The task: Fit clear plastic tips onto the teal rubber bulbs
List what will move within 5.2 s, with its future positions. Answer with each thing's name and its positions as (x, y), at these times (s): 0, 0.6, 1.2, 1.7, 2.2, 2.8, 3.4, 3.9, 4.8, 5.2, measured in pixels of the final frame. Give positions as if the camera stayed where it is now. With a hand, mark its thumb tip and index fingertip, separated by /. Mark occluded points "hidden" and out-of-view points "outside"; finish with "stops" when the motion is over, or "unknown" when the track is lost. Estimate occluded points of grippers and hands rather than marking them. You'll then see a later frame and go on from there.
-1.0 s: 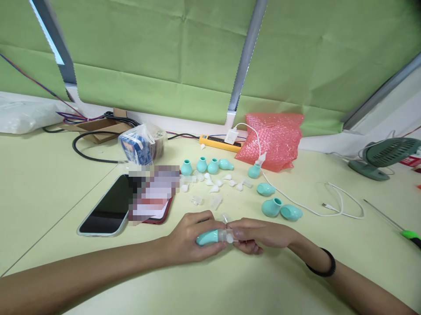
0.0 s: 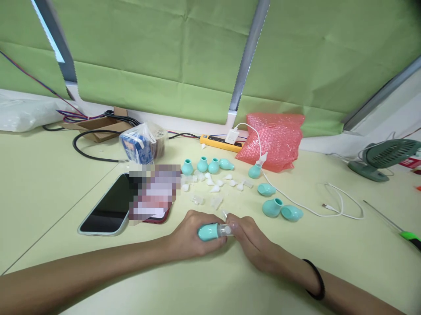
teal rubber bulb with clear tube: (210, 232) (211, 235) (210, 234) (210, 237) (206, 218) (206, 216) (206, 219) stops
translucent white plastic tip: (233, 183) (233, 183) (233, 183) (233, 183) (233, 183) (232, 183) (228, 193) (233, 212) (233, 185) (233, 186)
left hand: (223, 238)/(225, 238) (221, 242)/(213, 244) (222, 237)/(219, 237) (224, 243)/(222, 234) (219, 219)/(216, 220) (219, 217)/(217, 217) (219, 221)/(218, 217) (221, 223)/(219, 220) stops
right hand: (230, 224)/(233, 241) (223, 238)/(230, 247) (221, 227)/(238, 244) (220, 220)/(236, 242) (232, 212)/(231, 206) (234, 198)/(227, 188) (232, 196)/(231, 192) (236, 217)/(229, 209) (235, 192)/(234, 183) (238, 190)/(238, 188)

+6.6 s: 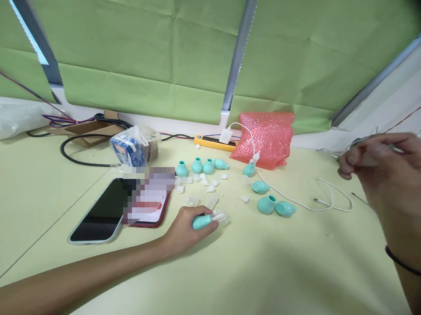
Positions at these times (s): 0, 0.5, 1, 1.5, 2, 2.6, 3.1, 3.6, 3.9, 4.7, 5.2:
translucent white plastic tip: hidden hidden hidden hidden (221, 201) (218, 208) (217, 210) (217, 214) (217, 215) (220, 211) (216, 213)
right hand: (365, 155)/(367, 151) (315, 232)/(325, 243) unknown

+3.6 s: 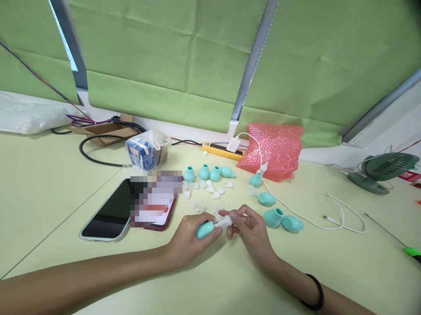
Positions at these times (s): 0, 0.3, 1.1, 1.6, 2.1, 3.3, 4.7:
teal rubber bulb with clear tube: (207, 229) (207, 230) (209, 230) (209, 229) (267, 183) (246, 186) (238, 185)
translucent white plastic tip: (228, 221) (228, 223) (232, 219) (228, 220) (302, 175) (259, 174) (223, 179)
left hand: (221, 227)/(220, 227) (221, 230)/(219, 226) (225, 236)/(221, 223) (224, 228)/(222, 233) (220, 224)/(223, 216) (217, 226)/(222, 226) (217, 226)/(222, 226)
right hand: (233, 213)/(237, 221) (234, 215)/(241, 225) (241, 214)/(231, 210) (233, 216)/(225, 213) (306, 172)/(304, 171) (259, 180)/(259, 169) (244, 189)/(236, 179)

